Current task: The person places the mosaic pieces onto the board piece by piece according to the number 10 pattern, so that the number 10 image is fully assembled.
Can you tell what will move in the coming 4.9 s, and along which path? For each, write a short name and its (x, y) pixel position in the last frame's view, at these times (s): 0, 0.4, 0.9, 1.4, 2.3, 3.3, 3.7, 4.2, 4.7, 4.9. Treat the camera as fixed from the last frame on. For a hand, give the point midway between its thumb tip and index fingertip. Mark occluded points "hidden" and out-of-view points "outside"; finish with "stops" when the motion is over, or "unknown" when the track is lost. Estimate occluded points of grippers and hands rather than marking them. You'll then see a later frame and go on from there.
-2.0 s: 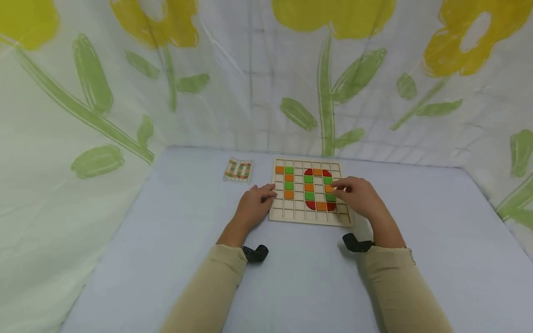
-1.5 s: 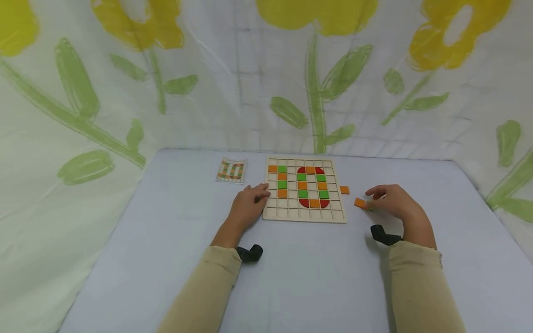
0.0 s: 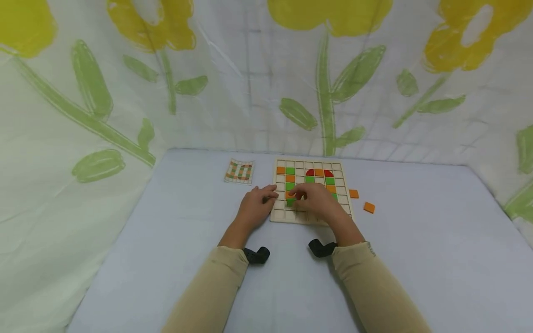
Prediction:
orange square mosaic tile: (354, 193) (354, 193) (354, 193) (355, 193) (356, 193) (310, 196) (306, 196) (302, 205) stops
right hand: (288, 200) (287, 203) (289, 200) (337, 183) (354, 194) (308, 195) (302, 195) (299, 202) (292, 202) (289, 203)

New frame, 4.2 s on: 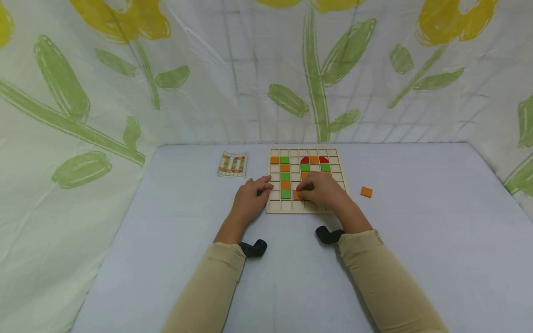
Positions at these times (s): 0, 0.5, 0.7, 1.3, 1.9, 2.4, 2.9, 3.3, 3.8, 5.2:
orange square mosaic tile: (366, 192) (366, 192) (366, 192) (366, 192) (367, 192) (365, 189) (363, 187) (349, 177) (325, 176) (275, 194)
right hand: (294, 193) (286, 193) (284, 195) (305, 187) (360, 188) (359, 192) (357, 190) (344, 178) (318, 175) (270, 197)

